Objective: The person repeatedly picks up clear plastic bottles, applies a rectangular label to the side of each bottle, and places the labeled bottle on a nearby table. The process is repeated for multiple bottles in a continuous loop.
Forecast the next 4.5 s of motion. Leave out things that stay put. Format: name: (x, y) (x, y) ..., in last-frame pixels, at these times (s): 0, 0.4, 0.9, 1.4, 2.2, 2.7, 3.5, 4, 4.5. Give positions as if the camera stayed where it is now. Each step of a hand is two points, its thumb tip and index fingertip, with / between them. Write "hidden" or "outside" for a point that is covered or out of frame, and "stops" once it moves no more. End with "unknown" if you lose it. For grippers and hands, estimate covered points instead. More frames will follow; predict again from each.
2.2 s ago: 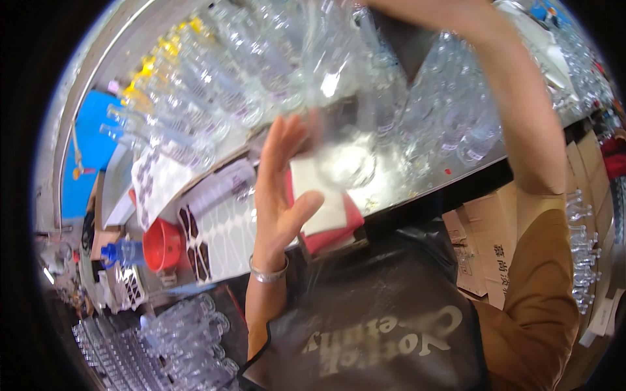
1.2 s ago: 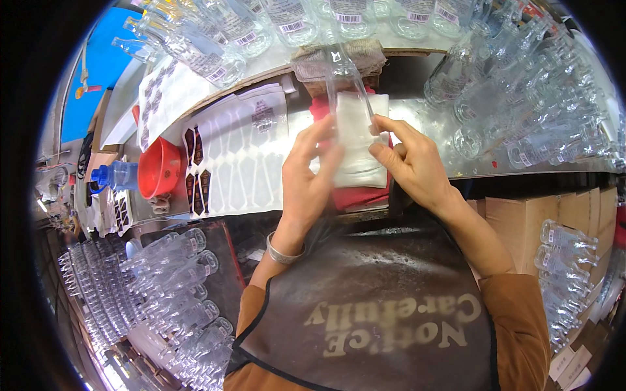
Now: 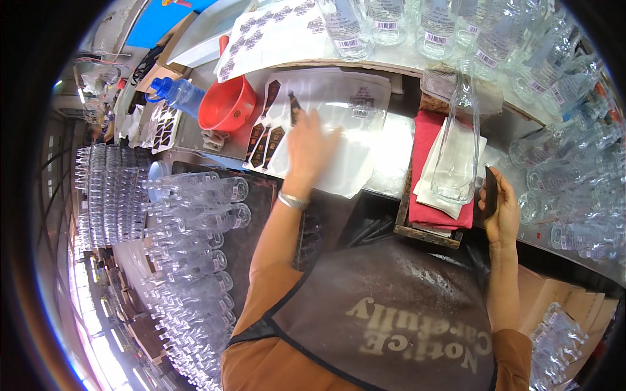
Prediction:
black scraper card: (490, 193) (496, 192) (491, 194) (492, 193) (474, 186) (474, 193) (470, 225) (469, 226) (464, 223)
dark tie-shaped label: (294, 108) (321, 129) (314, 161) (361, 114) (457, 162) (457, 168) (451, 150) (452, 150) (456, 147)
left hand: (338, 132)/(313, 112) (330, 171)/(318, 141) (309, 185)/(318, 169) (348, 114)/(361, 114) (455, 156)/(465, 113) (456, 161)/(465, 114) (446, 166)/(436, 119) (446, 162)/(436, 113) (451, 144)/(466, 105)
right hand: (502, 176)/(489, 169) (506, 181)/(497, 168) (499, 184)/(494, 174) (504, 182)/(499, 169) (466, 133)/(463, 124) (464, 141)/(463, 127) (464, 172)/(459, 156) (463, 169)/(459, 155) (456, 167)/(459, 157)

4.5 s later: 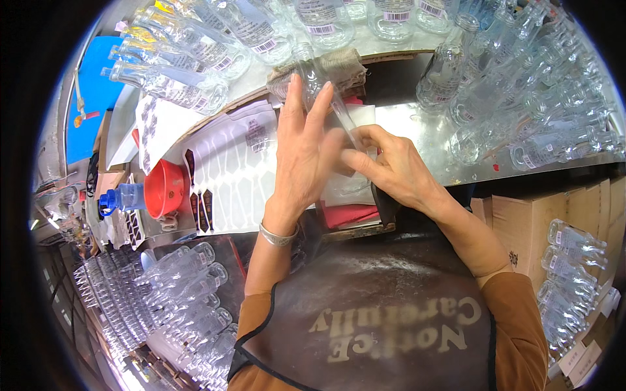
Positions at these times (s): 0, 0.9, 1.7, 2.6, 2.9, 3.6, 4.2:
black scraper card: (387, 203) (403, 198) (416, 153) (361, 71) (380, 130) (370, 124) (353, 79)
left hand: (334, 134)/(327, 89) (334, 154)/(308, 116) (336, 159)/(308, 118) (314, 115)/(316, 104) (312, 90)/(332, 100) (302, 90)/(333, 94) (300, 84)/(343, 90)
right hand: (343, 157)/(357, 138) (357, 147)/(357, 135) (414, 108)/(398, 114) (365, 48)/(347, 42) (338, 82)/(348, 102) (315, 87)/(346, 103) (354, 70)/(346, 53)

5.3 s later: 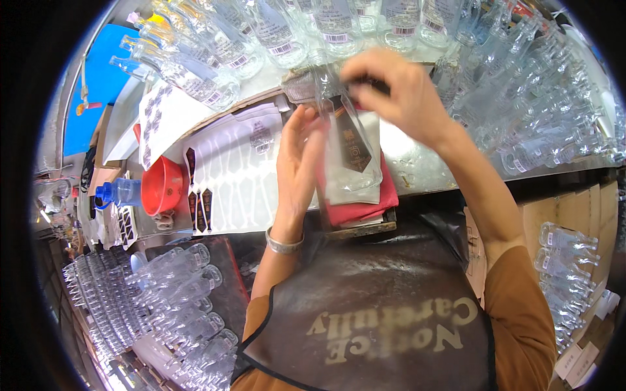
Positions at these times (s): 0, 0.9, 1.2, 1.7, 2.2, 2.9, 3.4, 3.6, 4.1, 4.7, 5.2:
clear bottle: (344, 135) (340, 133) (340, 135) (342, 135) (340, 133) (345, 121) (345, 121) (345, 121) (345, 121) (346, 124) (343, 128)
black scraper card: (366, 88) (363, 162) (352, 168) (367, 187) (398, 183) hidden hidden hidden hidden hidden hidden
dark tie-shaped label: (351, 142) (339, 119) (339, 119) (345, 138) stops
clear barcode label: hidden hidden hidden hidden hidden (143, 118) (143, 118) (143, 118) (146, 132) (152, 135) (235, 140)
left hand: (318, 137)/(300, 109) (360, 193)/(309, 128) (359, 191)/(314, 131) (362, 191)/(306, 132) (369, 186)/(305, 125) (245, 131)/(214, 109) (217, 119)/(197, 110) (220, 119)/(196, 108) (211, 119)/(203, 112) (216, 125)/(208, 118) (249, 155)/(247, 142)
right hand: (359, 103)/(348, 89) (359, 154)/(344, 143) (350, 155)/(337, 143) (373, 184)/(364, 173) (402, 167)/(387, 166) (406, 165)/(401, 153) (409, 167)/(405, 154) (402, 171)/(399, 158) (399, 178)/(396, 163) (385, 191)/(385, 148) (377, 184)/(376, 151)

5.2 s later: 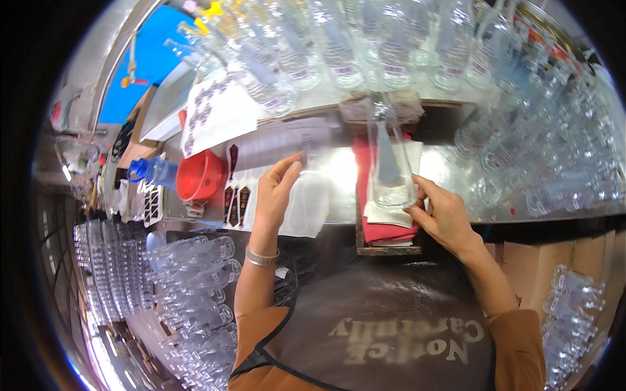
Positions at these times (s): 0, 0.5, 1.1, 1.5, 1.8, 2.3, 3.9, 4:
black scraper card: hidden hidden (441, 223) (427, 207) (427, 207) (442, 167) (392, 154) (400, 122)
clear barcode label: (309, 149) (408, 166) (414, 173) (421, 177) (426, 181) (429, 180) (381, 185) (381, 178)
left hand: (295, 164)/(294, 151) (405, 214)/(403, 170) (386, 177)/(384, 141) (387, 173)/(385, 139) (382, 171)/(382, 139) (385, 174)/(383, 140) (389, 210)/(346, 149) (387, 209)/(346, 150)
right hand: (410, 210)/(414, 179) (405, 208)/(411, 177) (418, 178)/(416, 158) (401, 163)/(403, 150) (400, 165)/(403, 151) (450, 146)/(437, 146) (398, 146)/(396, 133) (400, 132)/(397, 118)

